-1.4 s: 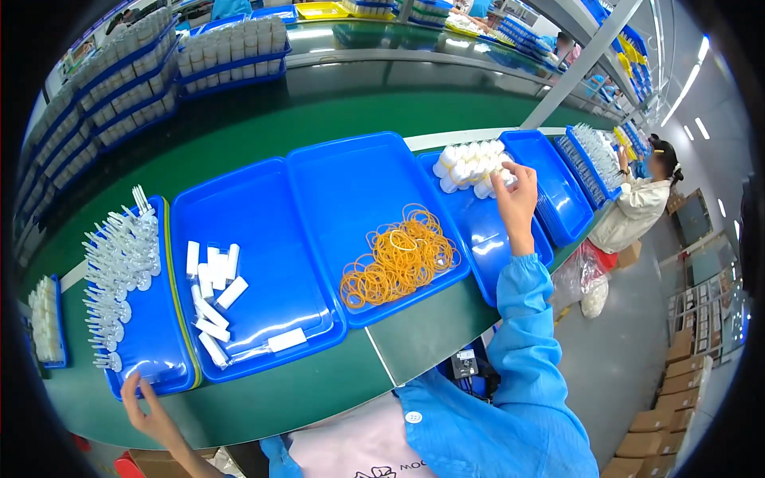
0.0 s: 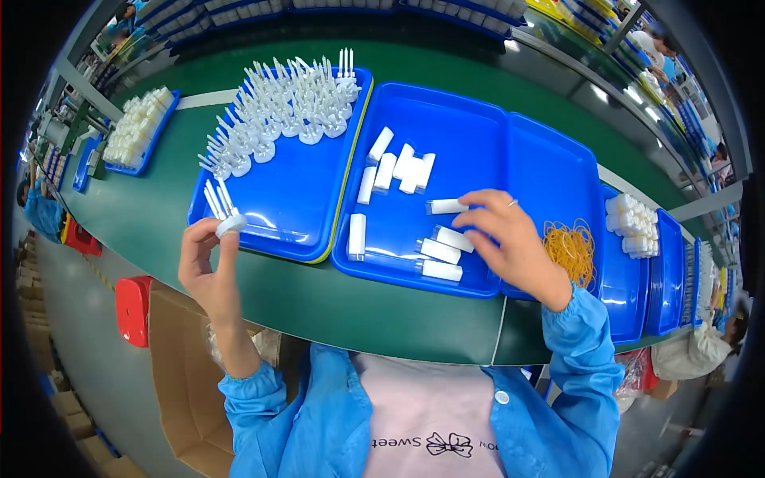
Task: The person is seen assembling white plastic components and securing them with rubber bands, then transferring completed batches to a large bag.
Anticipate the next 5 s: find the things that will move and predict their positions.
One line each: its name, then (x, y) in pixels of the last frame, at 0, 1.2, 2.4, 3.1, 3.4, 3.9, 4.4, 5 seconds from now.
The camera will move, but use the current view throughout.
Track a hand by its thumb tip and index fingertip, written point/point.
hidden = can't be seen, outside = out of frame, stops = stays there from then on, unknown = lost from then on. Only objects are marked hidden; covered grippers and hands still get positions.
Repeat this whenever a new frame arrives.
white pronged round base: (228, 220) (419, 305) (395, 281) (419, 295) (422, 295) (419, 296) (361, 266) (403, 291)
white plastic sleeve: (447, 207) (472, 234) (403, 244) (441, 266) (442, 267) (445, 275) (384, 242) (422, 260)
white plastic sleeve: (454, 239) (454, 239) (454, 239) (467, 208) (457, 217) (437, 264) (377, 235) (407, 253)
white plastic sleeve: (439, 251) (439, 251) (439, 251) (439, 251) (437, 250) (435, 248) (434, 247) (445, 191)
left hand: (229, 230)/(219, 224) (414, 312)/(415, 296) (393, 287)/(384, 269) (409, 300)/(418, 288) (409, 301)/(425, 286) (407, 296)/(415, 274) (363, 273)/(356, 254) (396, 295)/(400, 282)
right hand: (471, 237)/(462, 224) (487, 216)/(477, 196) (458, 228)/(450, 204) (478, 184)/(470, 168) (465, 196)/(457, 183) (445, 239)/(440, 224) (441, 248)/(428, 230) (464, 169)/(455, 157)

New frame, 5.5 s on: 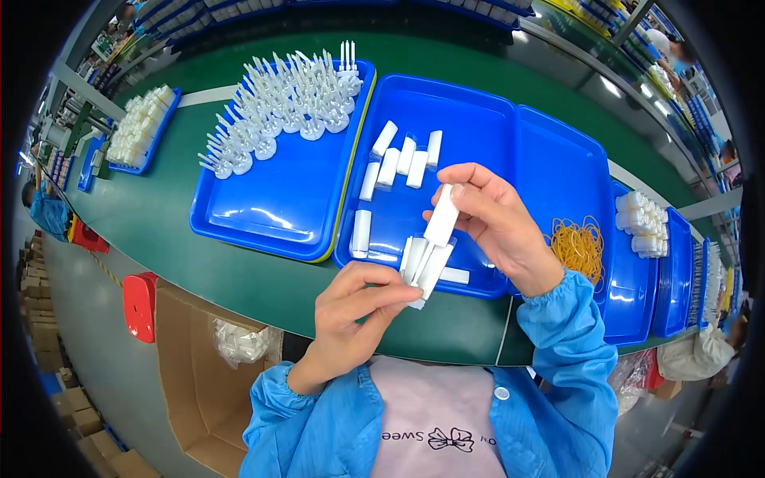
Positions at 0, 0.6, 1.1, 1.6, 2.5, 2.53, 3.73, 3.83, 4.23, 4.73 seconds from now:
white pronged round base: (412, 299) (389, 276) (374, 279) (414, 304) (432, 320) (439, 320) (489, 266) (493, 259) (463, 231) (397, 264)
white plastic sleeve: (443, 216) (403, 242) (389, 247) (437, 274) (457, 300) (461, 303) (500, 259) (503, 256) (472, 229) (409, 263)
white plastic sleeve: (453, 275) (453, 275) (461, 240) (469, 202) (446, 292) (450, 297) (495, 260) (495, 254) (468, 228) (405, 266)
left hand: (401, 299)/(413, 289) (380, 277)/(373, 264) (366, 278)/(368, 265) (399, 310)/(420, 296) (424, 319)/(412, 269) (431, 324)/(412, 255) (505, 284)/(503, 251) (507, 273)/(499, 247) (478, 246)/(480, 194) (432, 282)/(431, 241)
right hand: (455, 192)/(440, 176) (442, 248)/(437, 215) (459, 224)/(439, 209) (492, 176)/(474, 165) (448, 268)/(443, 255) (448, 278)/(442, 264) (497, 301)/(495, 284) (475, 329)/(468, 313) (563, 105)/(554, 76) (542, 235)/(539, 230)

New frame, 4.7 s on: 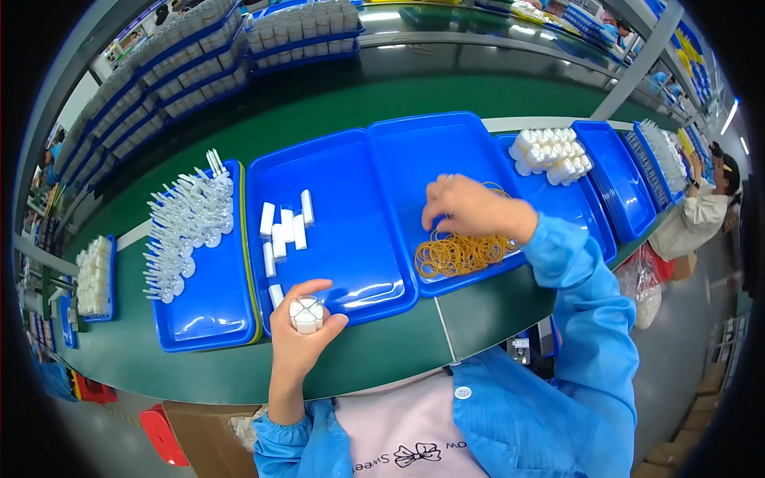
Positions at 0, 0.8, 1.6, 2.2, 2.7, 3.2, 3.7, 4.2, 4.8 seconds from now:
white pronged round base: (307, 318) (312, 312) (313, 338) (314, 361) (374, 336) (515, 195) (552, 184) (544, 184) (543, 181)
white plastic sleeve: (316, 313) (318, 306) (317, 334) (317, 357) (463, 255) (535, 192) (563, 174) (553, 172) (553, 168)
white plastic sleeve: (305, 318) (306, 307) (306, 336) (306, 361) (457, 259) (532, 195) (560, 175) (551, 174) (550, 169)
orange rubber band: hidden (442, 211) (409, 295) (383, 354) (490, 251) (540, 191) (566, 171) hidden hidden
left hand: (344, 319)/(327, 287) (358, 317)/(337, 285) (395, 333)/(389, 307) (340, 397)/(336, 348) (376, 330)/(353, 266) (233, 295)/(240, 261) (169, 296)/(156, 285) stops
right hand: (439, 227)/(432, 225) (429, 228)/(428, 221) (372, 363)/(353, 357) (453, 339)/(418, 328) (377, 352)/(357, 326) (540, 205)/(546, 179) (556, 177)/(567, 163) (549, 177)/(558, 163) (552, 176)/(559, 159)

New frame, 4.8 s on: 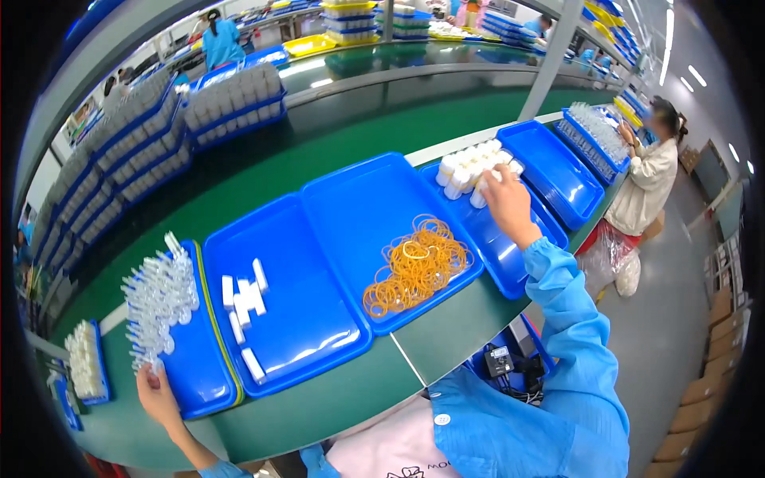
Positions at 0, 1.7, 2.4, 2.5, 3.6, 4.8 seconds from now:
white pronged round base: (154, 366) (208, 422) (241, 420) (246, 421) (299, 410) (299, 405)
white plastic sleeve: (241, 310) (298, 330) (285, 318) (283, 312) (302, 385) (304, 379)
white plastic sleeve: (245, 293) (295, 307) (286, 335) (286, 335) (286, 335) (285, 341)
white plastic sleeve: (259, 275) (296, 292) (261, 317) stops
left hand: (157, 372)/(148, 365) (212, 426)/(201, 425) (242, 424)/(229, 419) (249, 424)/(235, 419) (302, 413)/(290, 403) (299, 410)/(295, 401)
right hand: (486, 192)/(490, 174) (307, 348)/(289, 326) (282, 307)/(278, 307) (283, 306)/(278, 305) (300, 375)/(297, 363) (276, 319)/(282, 316)

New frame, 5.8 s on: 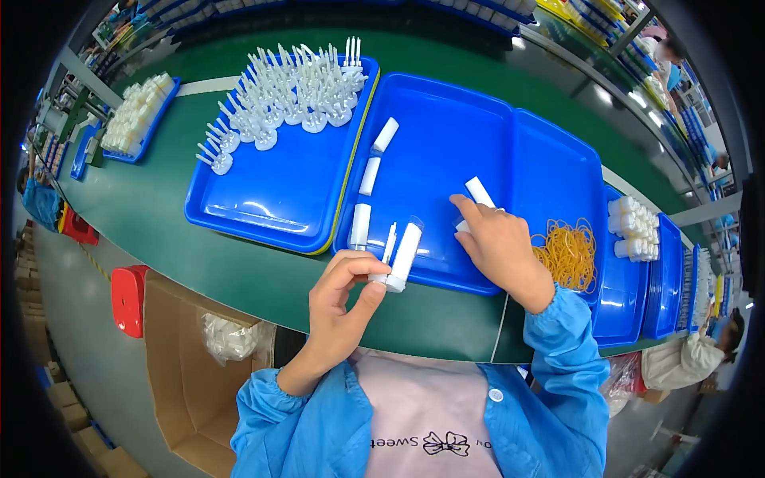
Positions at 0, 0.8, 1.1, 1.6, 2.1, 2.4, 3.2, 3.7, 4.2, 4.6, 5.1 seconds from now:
white pronged round base: (386, 281) (418, 314) (417, 308) (409, 290) (419, 300) (426, 302) (433, 321) (439, 321) (424, 341) (406, 297) (444, 263)
white plastic sleeve: (408, 251) (440, 290) hidden hidden hidden hidden hidden hidden hidden hidden hidden
white plastic sleeve: (403, 257) (428, 284) hidden hidden hidden hidden hidden hidden hidden hidden hidden
white plastic sleeve: (464, 226) (443, 235) (432, 273) (423, 254) (442, 273) (451, 282) (456, 304) (467, 308) (440, 301) (419, 293) (460, 249)
white plastic sleeve: (479, 192) (479, 192) (479, 192) (470, 187) (471, 210) (471, 236) (475, 263) (467, 295) (441, 301) (416, 298) (452, 254)
orange rubber band: hidden hidden hidden hidden hidden hidden hidden hidden hidden (538, 248) (495, 262)
left hand: (384, 284)/(386, 270) (411, 323)/(425, 309) (411, 311)/(414, 293) (399, 293)/(398, 276) (401, 304)/(423, 292) (408, 314)/(435, 305) (413, 326)/(442, 324) (424, 325)/(431, 274) (446, 331)/(463, 300) (447, 322)/(442, 284) (482, 264)/(479, 217)
right hand: (462, 232)/(464, 199) (448, 208)/(442, 198) (432, 255)/(432, 237) (472, 193)/(466, 178) (484, 197)/(471, 192) (480, 221)/(475, 220) (473, 263)/(471, 257) (459, 304)/(456, 291) (535, 254)/(540, 244) (535, 249)/(539, 246) (506, 271)/(519, 266)

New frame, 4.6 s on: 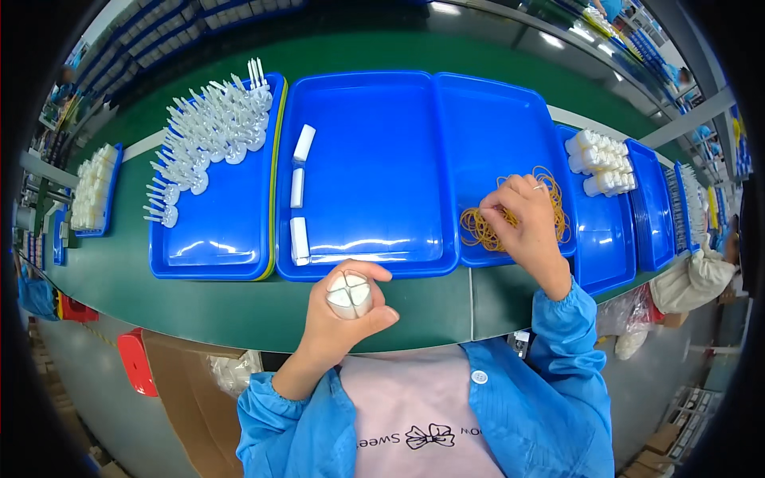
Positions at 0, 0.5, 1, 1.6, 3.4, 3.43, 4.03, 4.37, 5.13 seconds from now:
white pronged round base: (350, 300) (379, 257) (413, 276) (361, 268) hidden hidden hidden hidden hidden
white plastic sleeve: (361, 294) (391, 239) (426, 266) (366, 251) hidden hidden hidden hidden hidden
white plastic sleeve: (347, 302) (377, 249) (414, 274) (347, 259) hidden hidden hidden hidden hidden
orange rubber band: (490, 213) (432, 243) (440, 243) (427, 279) hidden hidden hidden hidden hidden
left hand: (399, 316)/(385, 278) (420, 248)/(404, 200) (441, 293)/(433, 213) (399, 280)/(382, 248) (335, 262)/(335, 245) (322, 263)/(321, 246) (211, 429)/(205, 425) (240, 401)/(226, 399) (223, 367)/(223, 370)
right hand: (487, 215)/(489, 210) (445, 250)/(458, 242) (474, 198)/(465, 200) (512, 311)/(507, 309) (565, 226)/(576, 214) (545, 248)/(554, 238) (467, 300)/(484, 301) (482, 297)/(485, 289) (515, 288)/(504, 267)

